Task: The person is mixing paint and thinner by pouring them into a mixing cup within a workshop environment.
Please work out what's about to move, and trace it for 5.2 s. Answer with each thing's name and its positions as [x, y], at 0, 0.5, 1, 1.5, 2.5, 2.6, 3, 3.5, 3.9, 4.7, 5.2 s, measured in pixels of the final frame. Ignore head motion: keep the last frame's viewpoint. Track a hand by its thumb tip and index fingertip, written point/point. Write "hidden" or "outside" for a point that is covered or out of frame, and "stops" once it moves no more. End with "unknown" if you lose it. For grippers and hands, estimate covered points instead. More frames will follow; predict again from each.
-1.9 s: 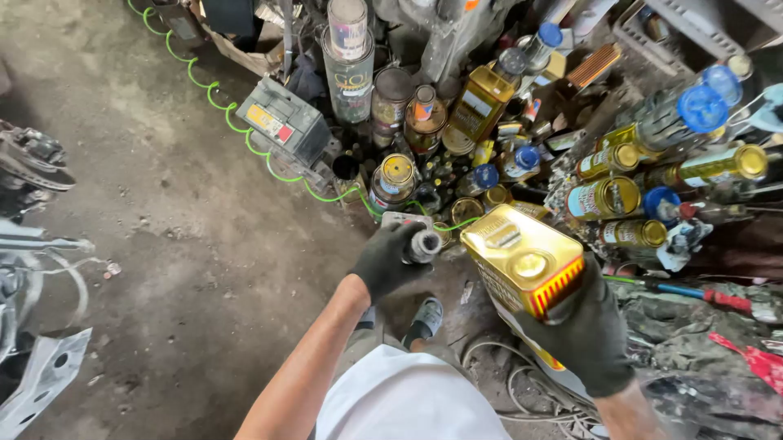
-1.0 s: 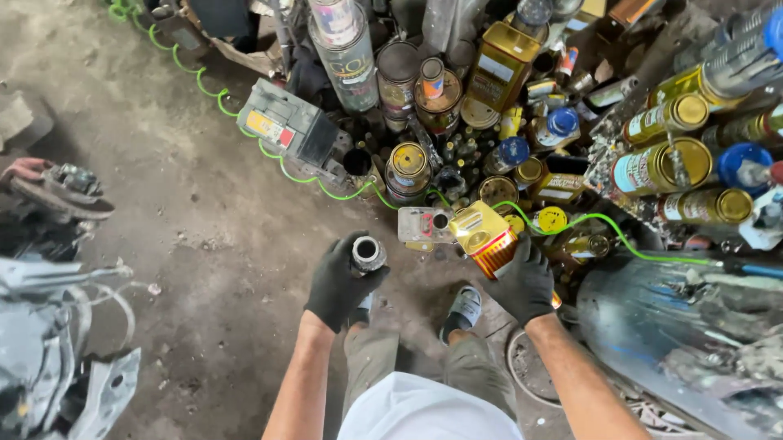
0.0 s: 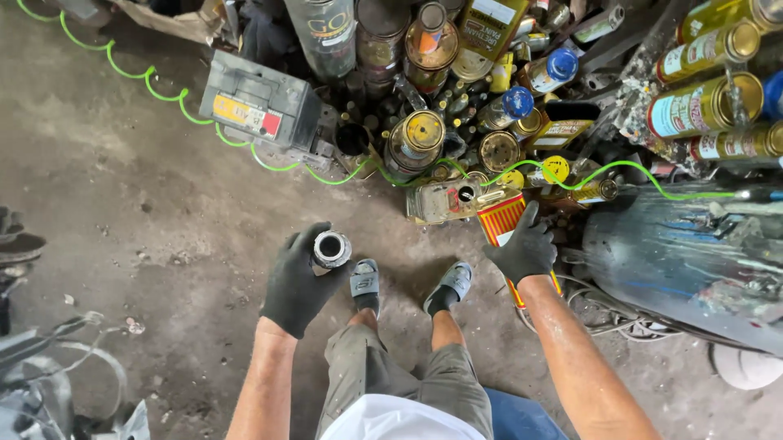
gold urethane paint thinner can: [510, 235] [487, 234] [481, 220] [477, 221] [473, 225] [472, 224] [465, 230] stops
paint-stained clear glass bottle: [329, 251] [278, 274] [267, 280] [289, 264] [383, 179] [388, 173] [415, 145] [453, 119] [470, 113] [485, 100] [469, 96]
left hand: [349, 265]/[329, 229] [302, 284]/[270, 252] [292, 286]/[257, 259] [313, 271]/[276, 241] [404, 191]/[374, 149] [409, 185]/[381, 146] [434, 163]/[414, 120] [470, 138]/[458, 91] [483, 133]/[475, 90] [500, 125]/[491, 76] [482, 117]/[471, 73]
right hand: [486, 250]/[538, 202] [459, 234]/[502, 182] [447, 219]/[491, 161] [438, 215]/[484, 158] [437, 215]/[476, 160] [434, 213]/[475, 159] [440, 204]/[463, 163] [443, 204]/[467, 163] [448, 203]/[457, 171] [443, 184]/[446, 174] [442, 183]/[451, 175]

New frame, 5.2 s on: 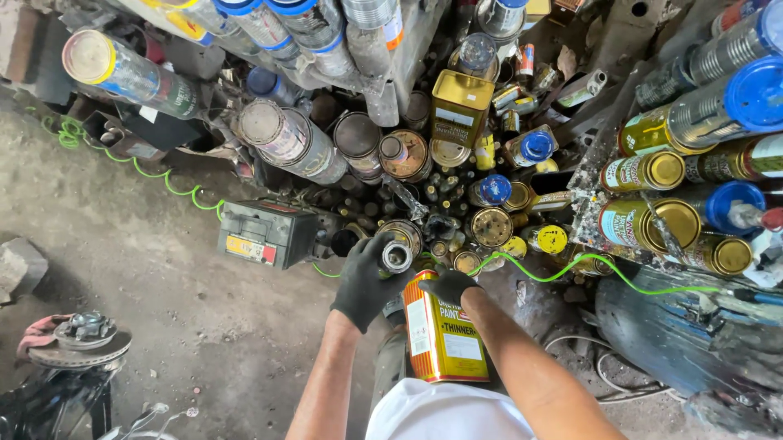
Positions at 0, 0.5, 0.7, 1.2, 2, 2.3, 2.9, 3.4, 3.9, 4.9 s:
paint-stained clear glass bottle: [395, 258] [364, 268] [328, 264] [260, 250] [250, 251] [249, 252] [242, 252] [238, 241] [236, 239] [242, 248]
left hand: [410, 273]/[394, 238] [383, 280]/[364, 252] [349, 271]/[325, 248] [279, 251]/[254, 239] [266, 253]/[237, 244] [267, 253]/[237, 245] [259, 252]/[231, 247] [255, 241]/[228, 234] [255, 238]/[225, 231] [258, 247]/[226, 240]
right hand: [419, 286]/[434, 267] [420, 286]/[438, 261] [423, 285]/[435, 261] [429, 282]/[438, 270] [439, 288]/[453, 268] [439, 287]/[452, 268] stops

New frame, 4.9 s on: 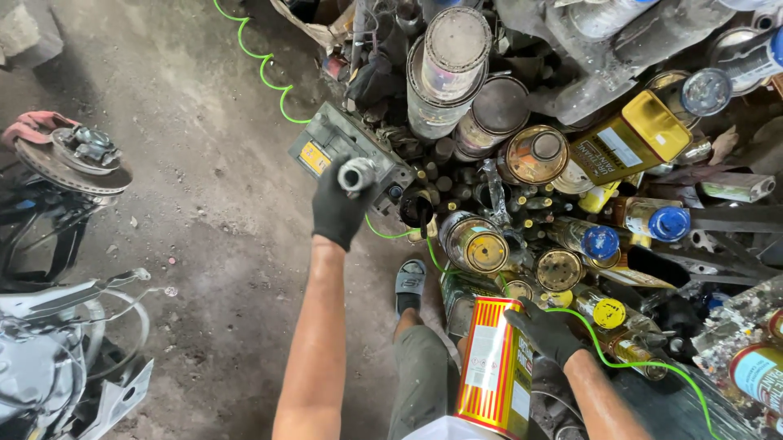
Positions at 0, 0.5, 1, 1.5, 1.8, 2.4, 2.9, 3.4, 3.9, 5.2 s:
gold urethane paint thinner can: [495, 364] [497, 367] [508, 374] [511, 375] [524, 378] [520, 377] [515, 377] [506, 368] [504, 357] [518, 362]
paint-stained clear glass bottle: [357, 176] [482, 240] [553, 277] [568, 281] [558, 290] [567, 301] [578, 307] outside outside outside
left hand: [374, 184]/[346, 157] [495, 250]/[482, 217] [552, 292]/[557, 250] [571, 290]/[576, 255] [557, 302]/[565, 264] [555, 311]/[561, 279] [550, 308]/[563, 279] [539, 307]/[539, 281] [531, 303]/[530, 284] [539, 306]/[537, 286]
right hand: [509, 316]/[520, 301] [507, 317]/[523, 299] [519, 318]/[526, 302] [520, 320]/[529, 308] [533, 322]/[542, 307] [566, 318]/[598, 293] [571, 313]/[584, 298] outside outside outside

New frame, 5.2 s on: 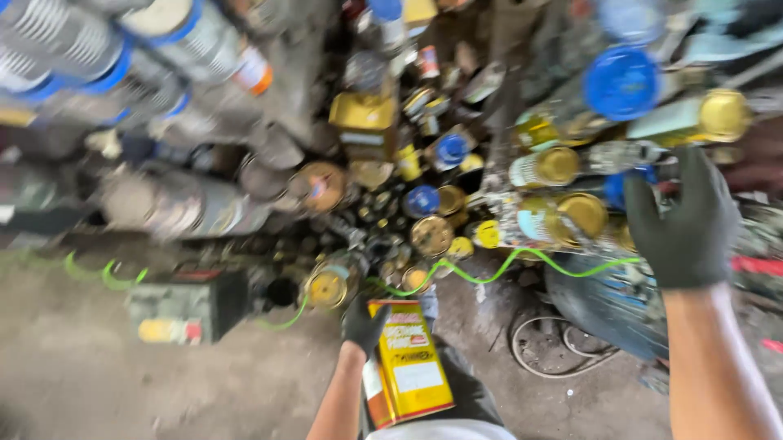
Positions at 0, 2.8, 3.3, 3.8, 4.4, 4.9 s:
gold urethane paint thinner can: [406, 361] hidden hidden hidden [391, 344] [395, 343]
left hand: [387, 307]/[378, 292] [268, 297]/[267, 295] [239, 282]/[238, 279] [382, 297]/[378, 292] [379, 297]/[376, 291] [382, 294]/[380, 285]

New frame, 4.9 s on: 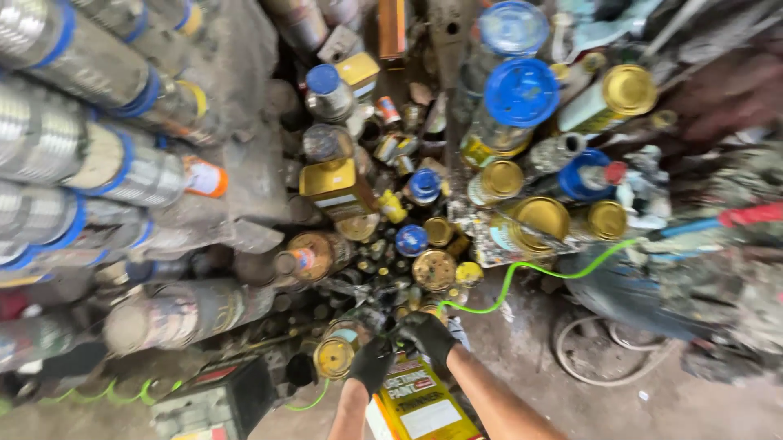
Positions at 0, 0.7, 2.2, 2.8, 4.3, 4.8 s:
gold urethane paint thinner can: [418, 398] [421, 403] [422, 404] [422, 406] [423, 420] [429, 415]
left hand: [397, 348]/[395, 338] [401, 354]/[395, 338] [403, 358]/[397, 342] [403, 355]/[398, 334] [421, 417]/[376, 393] [426, 426]/[368, 400]
right hand: [400, 329]/[395, 327] [429, 315]/[430, 307] [566, 170]/[589, 151] [566, 161]/[591, 155] [446, 399]/[431, 392] [461, 395]/[446, 399]

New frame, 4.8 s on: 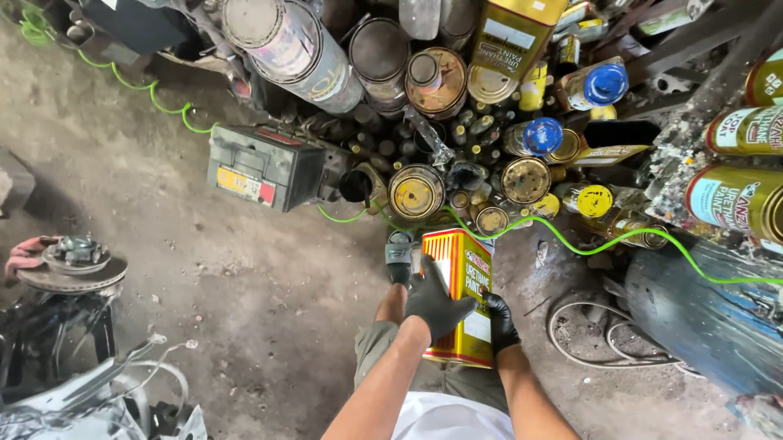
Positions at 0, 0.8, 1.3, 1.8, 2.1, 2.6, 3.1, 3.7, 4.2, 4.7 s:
gold urethane paint thinner can: [459, 297] [472, 283] [473, 286] [485, 287] [467, 298] [451, 307] [446, 313] [442, 319] [444, 316] [452, 309]
left hand: [472, 306]/[417, 255] [505, 330]/[456, 267] [499, 338]/[463, 271] [481, 334]/[451, 271] [467, 315]/[423, 262] [452, 310]/[438, 273] [436, 318]/[419, 270] [444, 330]/[430, 271] [463, 319]/[453, 269] [465, 308]/[445, 273]
right hand: [487, 296]/[467, 291] [525, 327]/[473, 272] [508, 313]/[473, 279] [516, 300]/[494, 289] [499, 301]/[484, 290] [475, 303]/[465, 287] [469, 309]/[453, 297] [456, 331]/[447, 316] [453, 329]/[444, 315] [468, 313]/[449, 300]

